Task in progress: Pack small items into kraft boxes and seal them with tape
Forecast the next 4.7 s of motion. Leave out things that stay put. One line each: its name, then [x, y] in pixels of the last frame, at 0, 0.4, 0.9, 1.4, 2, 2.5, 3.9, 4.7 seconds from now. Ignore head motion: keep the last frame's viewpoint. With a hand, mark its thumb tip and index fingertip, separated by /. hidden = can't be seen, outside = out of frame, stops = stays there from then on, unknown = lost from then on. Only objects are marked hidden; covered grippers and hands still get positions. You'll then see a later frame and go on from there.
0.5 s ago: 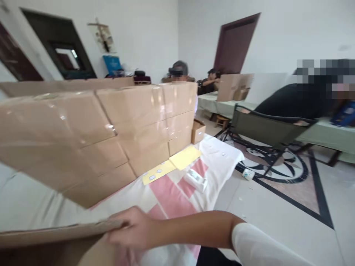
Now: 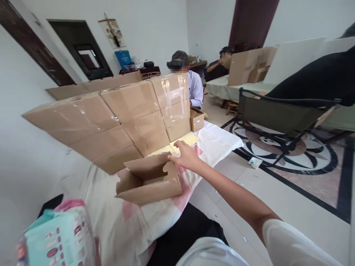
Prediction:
small kraft box: [149, 181] [153, 185] [158, 191] [168, 194] [163, 197] [163, 196] [157, 192] [157, 190]
pink and teal wet wipes pack: hidden hidden [129, 178] [146, 179] [162, 180] [161, 178] [162, 181] [164, 181]
right hand: [168, 159]/[172, 149] [160, 180]/[162, 154] [178, 203]/[169, 186] [183, 186]/[189, 172] [185, 182]/[191, 172] [185, 179]/[190, 170] stops

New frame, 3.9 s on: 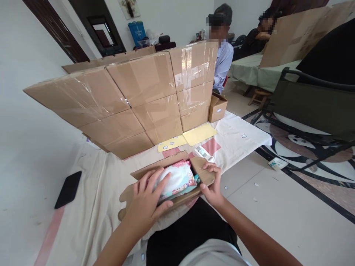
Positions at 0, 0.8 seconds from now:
left hand: [171, 197]/[170, 174] [177, 200]/[176, 182]

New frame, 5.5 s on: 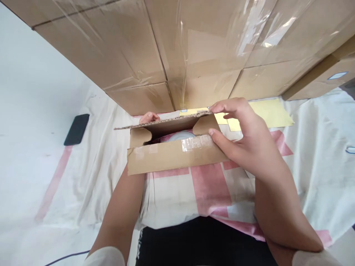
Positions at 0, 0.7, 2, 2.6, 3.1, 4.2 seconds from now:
left hand: [152, 114]/[156, 118] [146, 111]/[157, 117] [147, 110]/[158, 118] stops
right hand: [218, 129]/[208, 111] [209, 137]/[209, 143] [201, 141]/[207, 142] [204, 139]/[207, 144] [204, 139]/[207, 143] [205, 138]/[203, 140]

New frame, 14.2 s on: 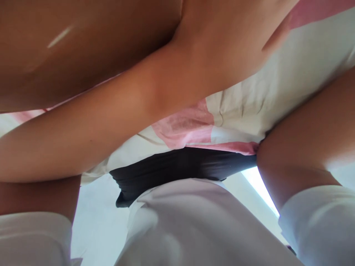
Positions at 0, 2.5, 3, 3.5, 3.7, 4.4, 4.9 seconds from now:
small kraft box: [72, 48] [72, 48] [72, 48] [72, 48] [72, 48] hidden outside

